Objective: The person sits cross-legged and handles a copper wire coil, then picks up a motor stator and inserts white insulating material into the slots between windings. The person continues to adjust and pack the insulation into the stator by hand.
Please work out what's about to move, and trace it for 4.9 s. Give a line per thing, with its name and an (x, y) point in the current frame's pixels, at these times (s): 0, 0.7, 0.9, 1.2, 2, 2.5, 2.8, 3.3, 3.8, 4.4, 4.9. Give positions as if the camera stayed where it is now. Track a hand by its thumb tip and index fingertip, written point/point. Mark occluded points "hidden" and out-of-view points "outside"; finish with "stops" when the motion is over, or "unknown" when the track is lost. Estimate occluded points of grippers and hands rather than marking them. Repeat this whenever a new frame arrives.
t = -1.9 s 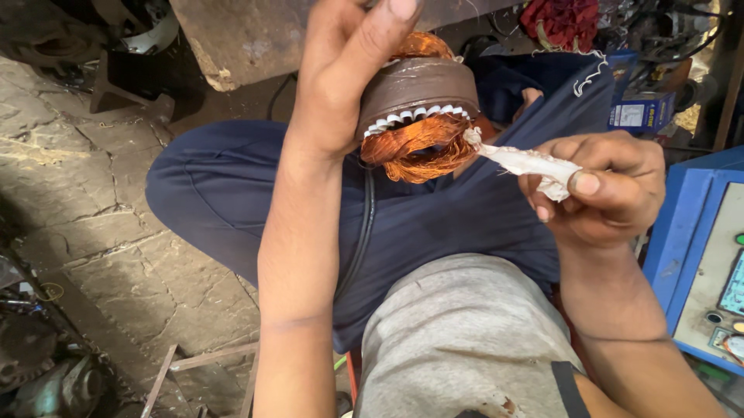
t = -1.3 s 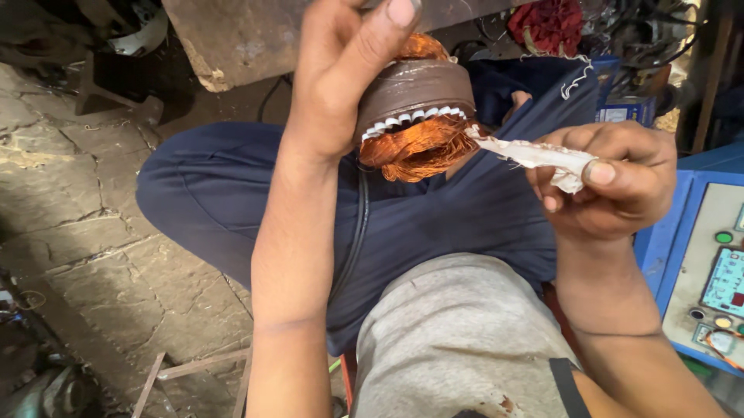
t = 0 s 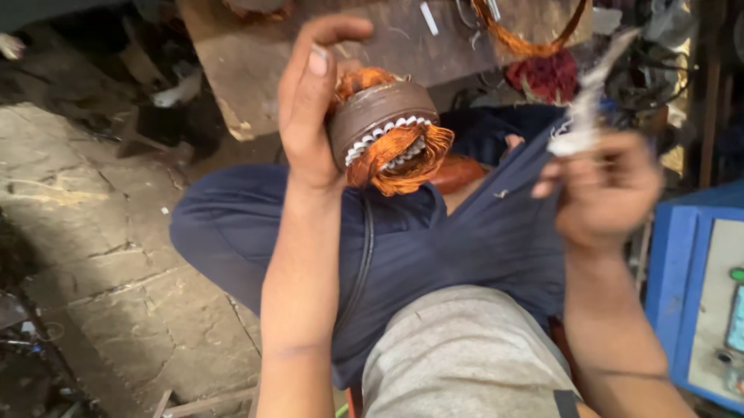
motor stator with copper windings: (387, 130) (359, 116) (358, 117) (372, 112) (372, 111) (381, 117) (391, 117) (404, 86) (402, 68) (411, 68) (396, 29)
left hand: (315, 58)/(359, 37) (255, 71)/(313, 40) (254, 75)/(309, 46) (269, 67)/(322, 37) (277, 67)/(271, 10) (344, 47)/outside (381, 50)/outside (433, 30)/outside (440, 6)/outside (435, 23)/outside (389, 119)/(383, 69)
right hand: (579, 152)/(575, 155) (446, 151)/(428, 129) (449, 139)/(440, 118) (398, 194)/(448, 62) (388, 184)/(442, 73) (414, 168)/(419, 137) (396, 153)/(407, 129) (379, 126)/(397, 93) (393, 110)/(403, 94) (401, 108)/(408, 91) (400, 91)/(406, 76)

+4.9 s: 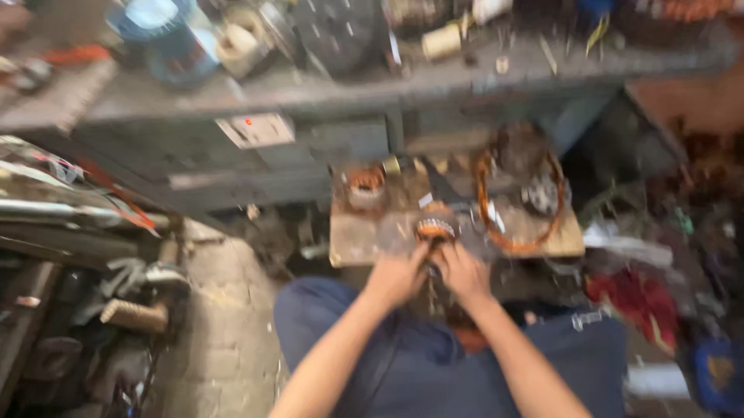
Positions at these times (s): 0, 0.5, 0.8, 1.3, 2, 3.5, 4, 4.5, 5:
left hand: (425, 273)/(424, 243) (426, 257)/(434, 244) (426, 255)/(431, 244) (430, 250)/(429, 239) (411, 255)/(414, 243) (418, 262)/(413, 258) (413, 257)/(414, 252) (420, 256)/(422, 244) (416, 248)/(424, 240)

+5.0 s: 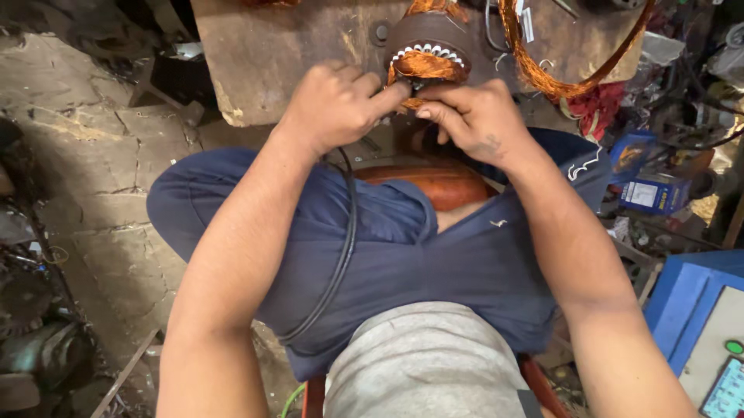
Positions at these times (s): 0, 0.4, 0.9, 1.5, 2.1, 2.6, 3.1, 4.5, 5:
motor stator with copper windings: (428, 49) (428, 42) (427, 42) (427, 40) (425, 63) (392, 43) (401, 66) (388, 79) (396, 81)
left hand: (383, 101)/(398, 85) (397, 110)/(397, 77) (396, 71)/(389, 81) (396, 82)/(386, 87) (392, 94)/(373, 85) (357, 93)/(344, 78) (355, 87)/(342, 85) (363, 104)/(337, 91) (375, 108)/(355, 58)
right hand: (422, 108)/(418, 98) (423, 99)/(419, 95) (422, 98)/(417, 92) (418, 95)/(417, 89) (414, 112)/(416, 103) (387, 106)/(389, 94) (395, 115)/(397, 103) (399, 138)/(404, 119) (406, 146)/(411, 129)

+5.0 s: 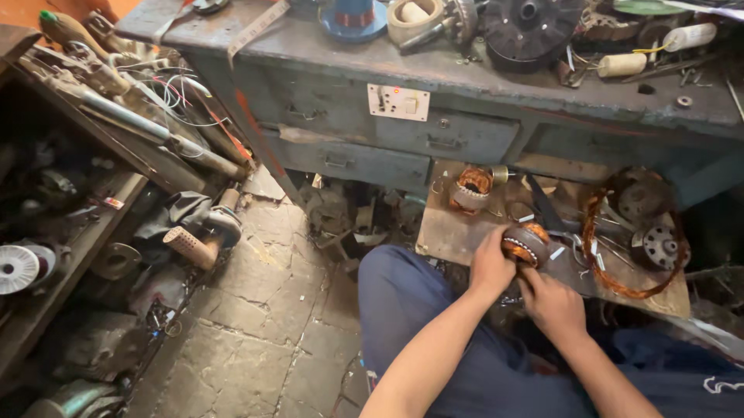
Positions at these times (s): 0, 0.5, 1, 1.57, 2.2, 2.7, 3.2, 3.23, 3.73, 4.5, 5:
motor stator with copper windings: (525, 244) (526, 246) (524, 248) (522, 247) (524, 245) (525, 248) (528, 246) (526, 248) (538, 248) (527, 229) (528, 229)
white cloth strip: hidden hidden hidden hidden hidden hidden hidden hidden hidden (506, 240) (528, 250)
left hand: (508, 255)/(507, 226) (509, 249)/(506, 224) (505, 247)/(516, 218) (502, 248)/(487, 222) (506, 247)/(501, 236) (503, 250)/(503, 229) (502, 251)/(504, 224) (502, 251)/(504, 225) (515, 247)/(520, 225) (487, 215)/(518, 202) (489, 216)/(519, 201)
right hand: (522, 282)/(527, 274) (518, 280)/(524, 275) (517, 283)/(516, 282) (516, 278)/(513, 266) (516, 280)/(511, 264) (519, 281)/(513, 269) (571, 261)/(581, 240) (571, 254)/(587, 233) (537, 256)/(558, 232) (527, 268)/(526, 240) (587, 265)/(605, 258)

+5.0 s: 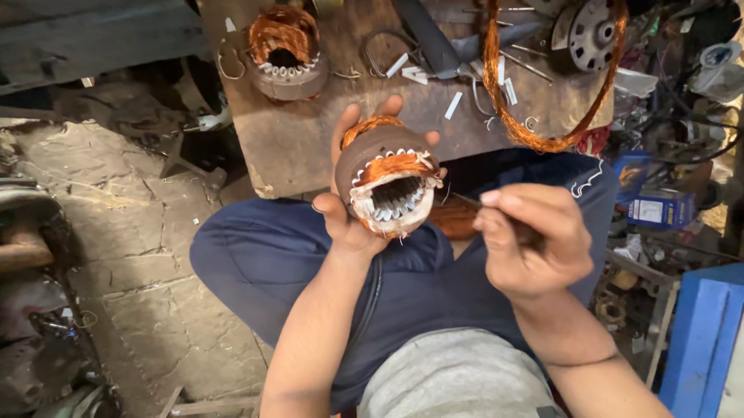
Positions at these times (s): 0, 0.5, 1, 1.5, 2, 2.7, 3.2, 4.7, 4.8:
motor stator with copper windings: (387, 176) (404, 182) (404, 187) (391, 183) (393, 182) (410, 182) (414, 173) (420, 178) (422, 177)
white cloth strip: (398, 221) (414, 226) (426, 226) (409, 226) (424, 219) (445, 214) (445, 185) (467, 180) (469, 180)
left hand: (316, 204)/(357, 110) (332, 208)/(381, 117) (332, 194)/(394, 123) (316, 206)/(376, 115) (350, 220)/(374, 114) (352, 190)/(400, 123) (351, 174)/(394, 121) (410, 202)/(406, 128) (412, 199)/(408, 128)
right hand: (483, 209)/(506, 200) (436, 185)/(463, 167) (465, 178)/(468, 173) (478, 198)/(478, 183) (445, 197)/(456, 194) (462, 208)/(471, 199) (450, 187)/(454, 188) (473, 193)/(478, 194) (476, 194)/(480, 195)

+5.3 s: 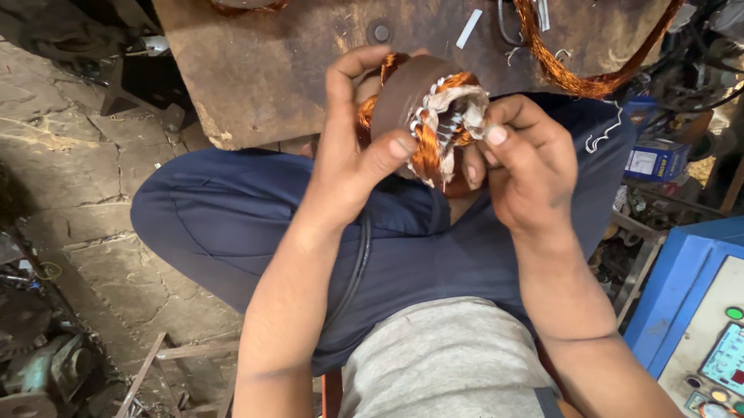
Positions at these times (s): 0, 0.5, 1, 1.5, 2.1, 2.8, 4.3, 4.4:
motor stator with copper windings: (422, 116) (400, 101) (410, 83) (411, 74) (404, 72) (413, 70) (405, 73) (408, 76)
white cloth strip: (474, 118) hidden hidden hidden hidden hidden (412, 126) (410, 122)
left hand: (412, 148)/(381, 51) (426, 112)/(380, 51) (436, 117)/(378, 35) (379, 120)/(362, 41) (384, 113)/(357, 32) (380, 122)/(382, 30) (393, 113)/(352, 27) (396, 120)/(367, 32)
right hand: (494, 130)/(487, 133) (409, 152)/(411, 144) (402, 136)/(398, 124) (389, 128)/(387, 111) (402, 122)/(399, 117) (400, 123)/(409, 118) (435, 129)/(421, 117) (424, 128)/(414, 117)

